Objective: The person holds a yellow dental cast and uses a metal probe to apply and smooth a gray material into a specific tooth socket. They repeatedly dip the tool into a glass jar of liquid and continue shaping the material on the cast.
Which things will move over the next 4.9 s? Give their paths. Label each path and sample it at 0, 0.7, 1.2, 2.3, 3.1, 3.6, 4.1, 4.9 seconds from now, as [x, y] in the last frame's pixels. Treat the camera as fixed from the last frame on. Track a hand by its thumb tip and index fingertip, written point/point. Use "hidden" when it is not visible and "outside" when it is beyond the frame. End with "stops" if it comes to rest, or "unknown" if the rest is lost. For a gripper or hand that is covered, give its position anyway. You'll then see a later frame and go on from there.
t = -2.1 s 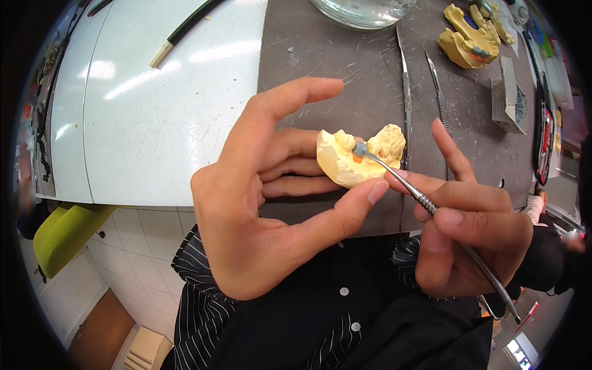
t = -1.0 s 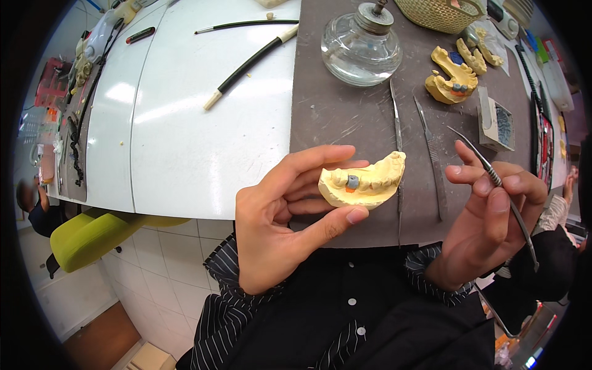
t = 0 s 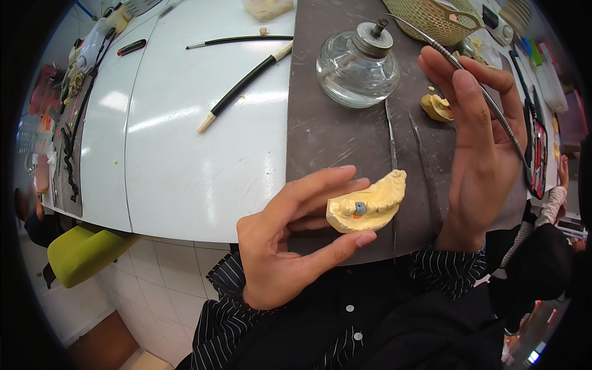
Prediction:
yellow half-arch dental cast with one gray tooth: [366, 205] [372, 209] [367, 217] [357, 195] [357, 196] [357, 196] hidden hidden
double-ended metal probe with ribbed grip: [475, 85] [475, 76] [471, 71] [417, 231] [417, 229] [416, 231] [418, 226] [418, 225]
left hand: [364, 238]/[348, 172] [357, 238]/[349, 185] [369, 256]/[341, 181] [371, 217]/[322, 148] stops
right hand: [473, 81]/[461, 62] [474, 77]/[462, 59] [483, 78]/[465, 56] [412, 231]/[421, 221] [413, 232]/[418, 220] [412, 234]/[419, 223] [417, 231]/[422, 217] [416, 230]/[423, 216]

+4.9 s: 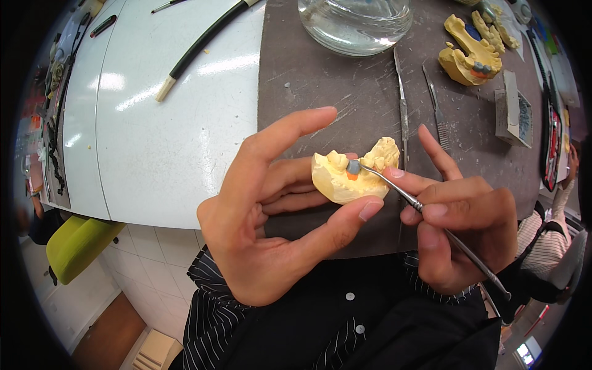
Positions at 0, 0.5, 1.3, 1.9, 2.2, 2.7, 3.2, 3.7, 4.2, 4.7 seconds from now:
yellow half-arch dental cast with one gray tooth: hidden hidden [355, 174] [355, 174] [355, 174] [407, 304] [368, 182] [367, 178] stops
double-ended metal probe with ribbed grip: [436, 221] [436, 224] [435, 228] [439, 224] [439, 221] [532, 47] [504, 42] [509, 46] stops
right hand: [431, 225]/[444, 210] [433, 224]/[444, 212] [430, 227]/[443, 216] [433, 224]/[446, 214] [434, 222]/[445, 211] [533, 55]/[521, 23] [511, 36]/[502, 32] [516, 37]/[504, 30] [519, 42]/[509, 29] [521, 38]/[500, 16]

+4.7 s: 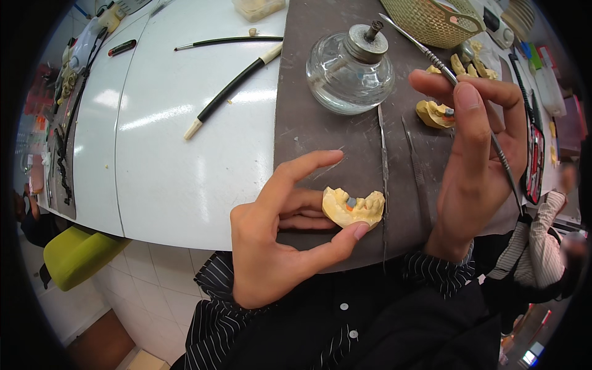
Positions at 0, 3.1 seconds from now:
double-ended metal probe with ribbed grip: [468, 100] [410, 252]
right hand: [476, 94]/[463, 76] [403, 253]/[416, 241]

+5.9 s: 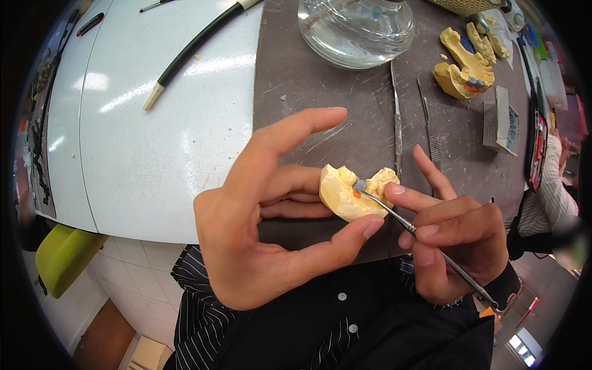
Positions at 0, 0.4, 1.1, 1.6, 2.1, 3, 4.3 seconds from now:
yellow half-arch dental cast with one gray tooth: [357, 195] [357, 195] [357, 196] [382, 217] [418, 327] [409, 300] [265, 152]
double-ended metal probe with ribbed grip: [429, 243] [434, 239] [435, 236] [503, 256] [506, 326] [485, 294] [499, 86]
right hand: [419, 243]/[433, 235] [420, 241]/[440, 230] [427, 241]/[442, 223] [509, 264]/[511, 230] [508, 339]/[522, 294] [406, 306]/[479, 245] [478, 50]/[477, 32]

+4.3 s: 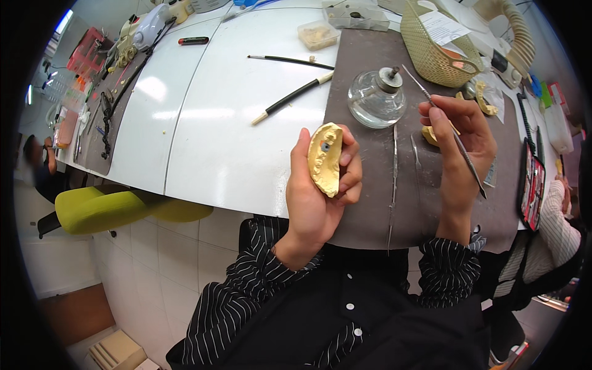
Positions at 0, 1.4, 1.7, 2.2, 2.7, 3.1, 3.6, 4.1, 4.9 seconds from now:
yellow half-arch dental cast with one gray tooth: [326, 159] [328, 155] [327, 155] [326, 152] [321, 163] [333, 162] [336, 163] [333, 163] [388, 179]
double-ended metal probe with ribbed grip: [450, 129] [447, 127] [446, 126] [443, 122] [544, 211] [524, 192] [522, 189] [520, 190] [481, 209]
left hand: [306, 130]/[348, 142] [308, 128]/[352, 135] [304, 128]/[353, 137] [302, 129]/[348, 132] [308, 135]/[341, 147] [318, 139]/[351, 142] [328, 142]/[354, 140] [316, 139]/[352, 140] [363, 159]/[388, 149]
right hand: [436, 112]/[436, 101] [434, 112]/[437, 98] [434, 113]/[436, 99] [436, 112]/[436, 99] [541, 210]/[540, 196] [513, 187]/[511, 185] [511, 186]/[513, 184] [510, 188]/[512, 185] [485, 217]/[474, 193]

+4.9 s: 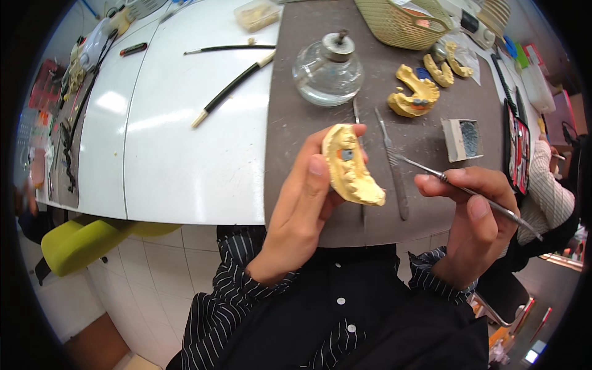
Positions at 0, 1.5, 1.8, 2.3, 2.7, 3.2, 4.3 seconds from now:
yellow half-arch dental cast with one gray tooth: [351, 166] [340, 175] [339, 175] [339, 175] [341, 175] hidden [338, 176]
double-ended metal probe with ribbed grip: [470, 192] [406, 219] [405, 221] [404, 219] [406, 224] [404, 219] [404, 218]
left hand: [314, 150]/[348, 130] [296, 146]/[350, 132] stops
right hand: [475, 203]/[459, 172] [397, 219]/[412, 201] [398, 222]/[411, 203] [398, 223]/[409, 202] [399, 224]/[409, 208] [400, 222]/[406, 203] [398, 221]/[409, 201]

